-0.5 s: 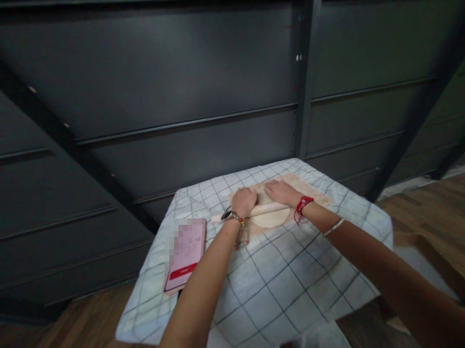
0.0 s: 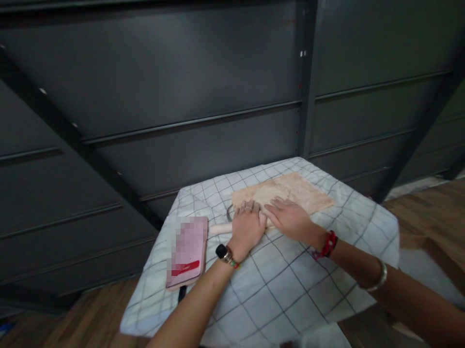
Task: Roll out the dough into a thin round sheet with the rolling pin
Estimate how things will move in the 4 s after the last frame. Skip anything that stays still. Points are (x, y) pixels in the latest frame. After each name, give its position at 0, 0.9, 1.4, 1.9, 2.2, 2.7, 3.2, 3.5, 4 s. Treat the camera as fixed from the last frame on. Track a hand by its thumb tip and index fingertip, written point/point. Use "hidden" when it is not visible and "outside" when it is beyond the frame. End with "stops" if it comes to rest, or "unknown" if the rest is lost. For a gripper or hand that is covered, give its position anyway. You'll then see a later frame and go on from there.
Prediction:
wooden rolling pin: (253, 224) (253, 202) (254, 201) (257, 202) (256, 205) (252, 207) (254, 209) (258, 204) (250, 212)
left hand: (262, 212)/(259, 206) (242, 193)/(243, 197) unknown
right hand: (270, 214)/(266, 208) (255, 189)/(256, 192) (253, 194)/(249, 196) (257, 194)/(255, 198) (254, 199)/(251, 199) (253, 206)/(248, 202) (257, 207)/(249, 205) (263, 197)/(259, 199) (256, 214)/(245, 208)

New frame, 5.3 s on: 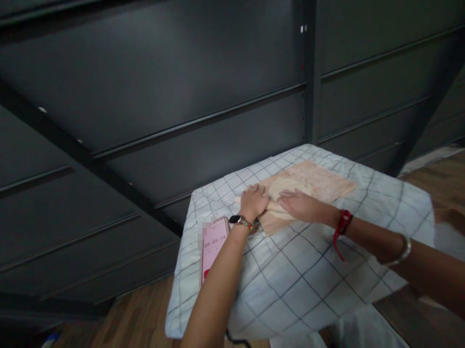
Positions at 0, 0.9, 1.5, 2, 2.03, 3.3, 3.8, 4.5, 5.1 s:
wooden rolling pin: (271, 206) (271, 205) (269, 211) (270, 214) (270, 216) (269, 211) (270, 211) (271, 212) (272, 216)
left hand: (265, 195)/(265, 194) (264, 196)/(261, 197) (261, 201)/(259, 200) (261, 202)/(258, 197) (261, 202)/(259, 198) (263, 199)/(262, 198) (266, 197)/(264, 191) (266, 199)/(265, 198) (264, 206)/(266, 198)
right hand: (284, 208)/(282, 209) (286, 204)/(282, 206) (283, 210)/(278, 209) (284, 218)/(277, 214) (283, 216)/(277, 212) (283, 208)/(278, 207) (286, 214)/(276, 207) (286, 211)/(280, 210) (285, 224)/(281, 218)

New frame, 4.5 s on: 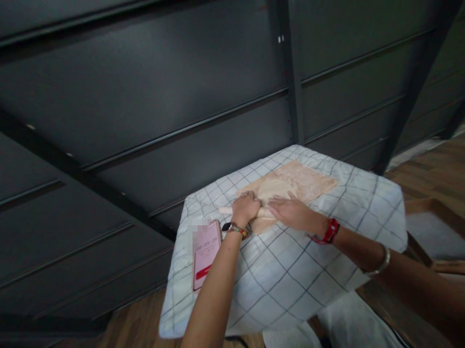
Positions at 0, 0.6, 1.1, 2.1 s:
left hand: (255, 200)/(255, 199) (253, 206)/(255, 198) (259, 194)/(259, 188) (262, 198)/(263, 197)
right hand: (273, 210)/(268, 209) (272, 222)/(269, 217) (277, 205)/(274, 204) (285, 210)/(275, 209)

